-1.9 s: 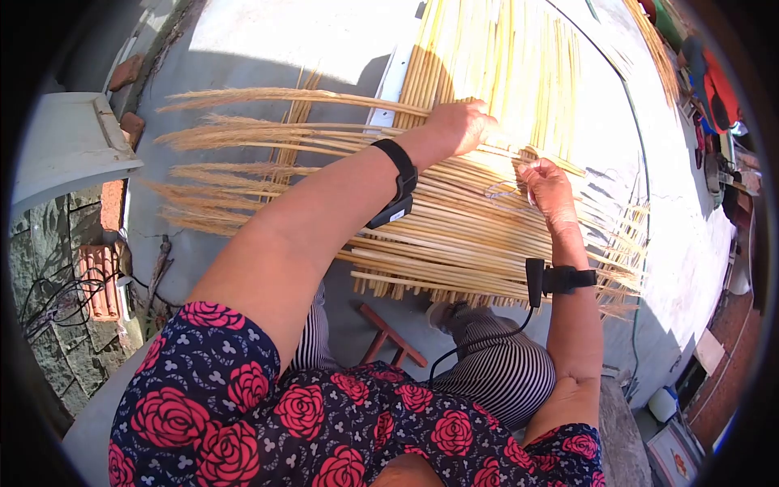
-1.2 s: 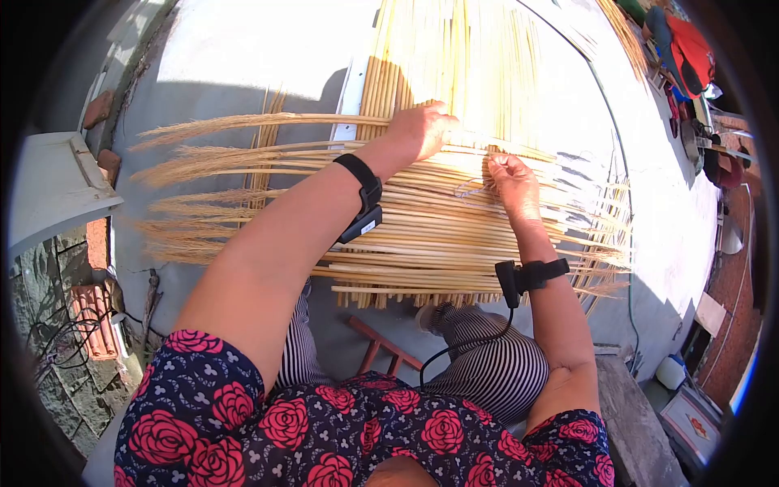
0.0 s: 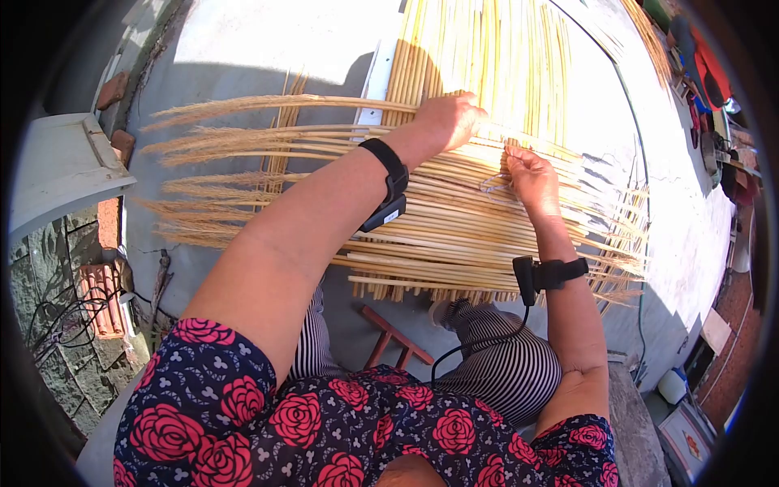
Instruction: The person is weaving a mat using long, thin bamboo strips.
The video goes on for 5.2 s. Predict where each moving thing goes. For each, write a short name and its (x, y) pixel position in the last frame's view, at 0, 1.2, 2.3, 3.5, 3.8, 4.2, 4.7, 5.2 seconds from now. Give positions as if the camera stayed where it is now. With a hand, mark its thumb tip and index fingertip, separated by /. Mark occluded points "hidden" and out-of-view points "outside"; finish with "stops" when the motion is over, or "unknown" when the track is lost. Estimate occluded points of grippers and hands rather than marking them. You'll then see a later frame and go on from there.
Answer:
pair of long reeds with feathery tips: (382, 105) (379, 103) (374, 100) (401, 101) (398, 91) (386, 83) (396, 109) (392, 113)
thin binding thread with spool: (510, 161) (508, 153) (512, 147) (528, 130) (526, 120) (572, 60) (655, 8) (641, 55)
left hand: (472, 130)/(483, 121) (471, 127)/(481, 123) (491, 122)/(488, 121) (505, 133)/(503, 130) (509, 128)/(503, 126) (509, 156)/(504, 157) (493, 132)/(494, 137) (484, 132)/(487, 136)
right hand: (509, 157)/(508, 153) (507, 147)/(505, 147) (513, 137)/(508, 140) (531, 123)/(538, 125) (526, 115)/(532, 127) (572, 32)/(581, 45) unknown

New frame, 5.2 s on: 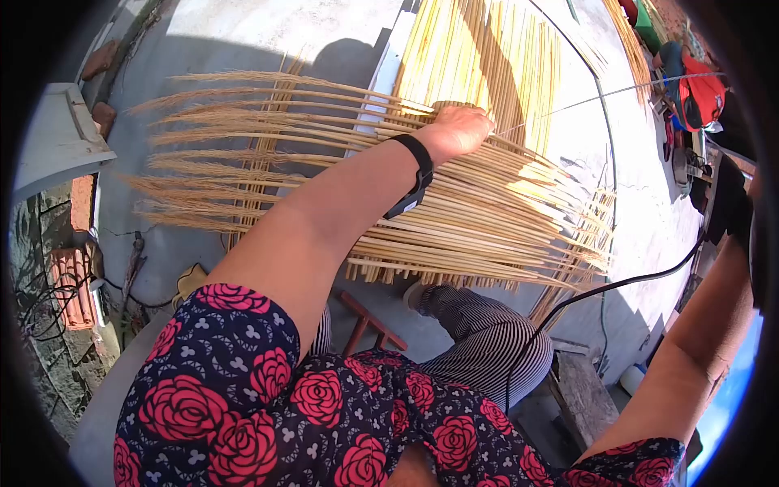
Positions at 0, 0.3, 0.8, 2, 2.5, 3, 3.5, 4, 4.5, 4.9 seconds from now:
pair of long reeds with feathery tips: (397, 105) (398, 106) (397, 104) (392, 103) (392, 106) (384, 109) (373, 97) stops
thin binding thread with spool: (633, 88) (632, 108) (513, 126) (507, 116) (509, 115) (507, 111) stops
left hand: (479, 131)/(481, 136) (473, 135)/(479, 139) (473, 133)/(484, 134) (490, 159)/(494, 133) (494, 172)/(497, 137) (495, 175)/(500, 134) (489, 165)/(494, 138) (492, 173)/(491, 130) (468, 90)/(462, 80) (132, 285)/(151, 296)

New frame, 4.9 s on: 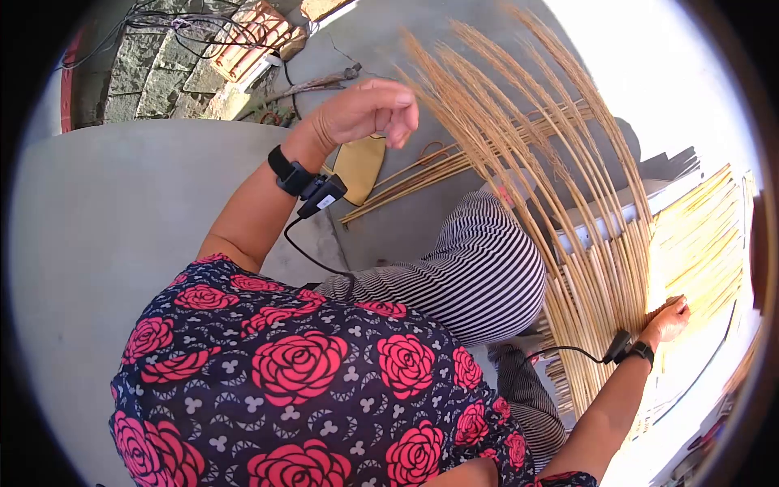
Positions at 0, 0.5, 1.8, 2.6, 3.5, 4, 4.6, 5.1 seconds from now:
pair of long thin reeds: hidden (485, 146) (440, 57) (230, 76) (253, 95) outside (742, 226) (707, 269)
left hand: (409, 94)/(413, 123) (415, 173)/(416, 163) (402, 135)/(394, 138) (373, 109)/(369, 106) (368, 123)/(362, 119) (558, 29)/outside (712, 334)/(712, 316) (675, 306)/(676, 293)

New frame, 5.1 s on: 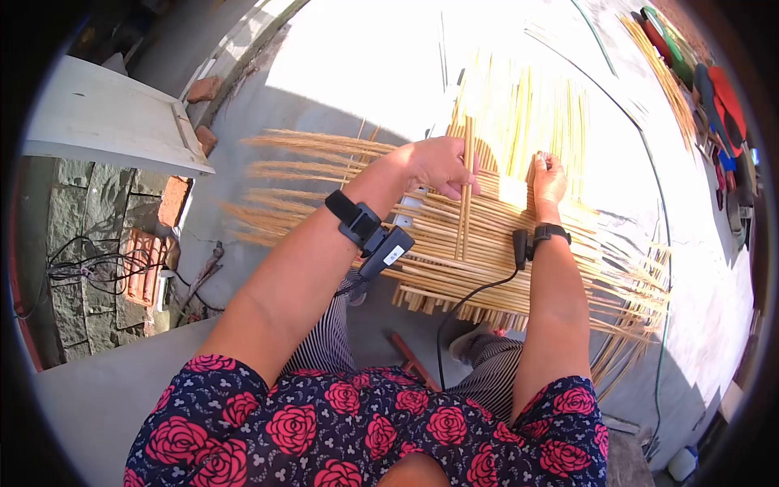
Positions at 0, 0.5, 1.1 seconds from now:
pair of long thin reeds: (470, 128) (490, 156) (579, 198)
thin binding thread with spool: (542, 158) (551, 151) (565, 203)
left hand: (478, 179)/(475, 172) (477, 210)/(478, 201) (459, 254)/(464, 251)
right hand: (539, 156)/(542, 160) (553, 143)/(551, 145) (571, 207)/(560, 200)

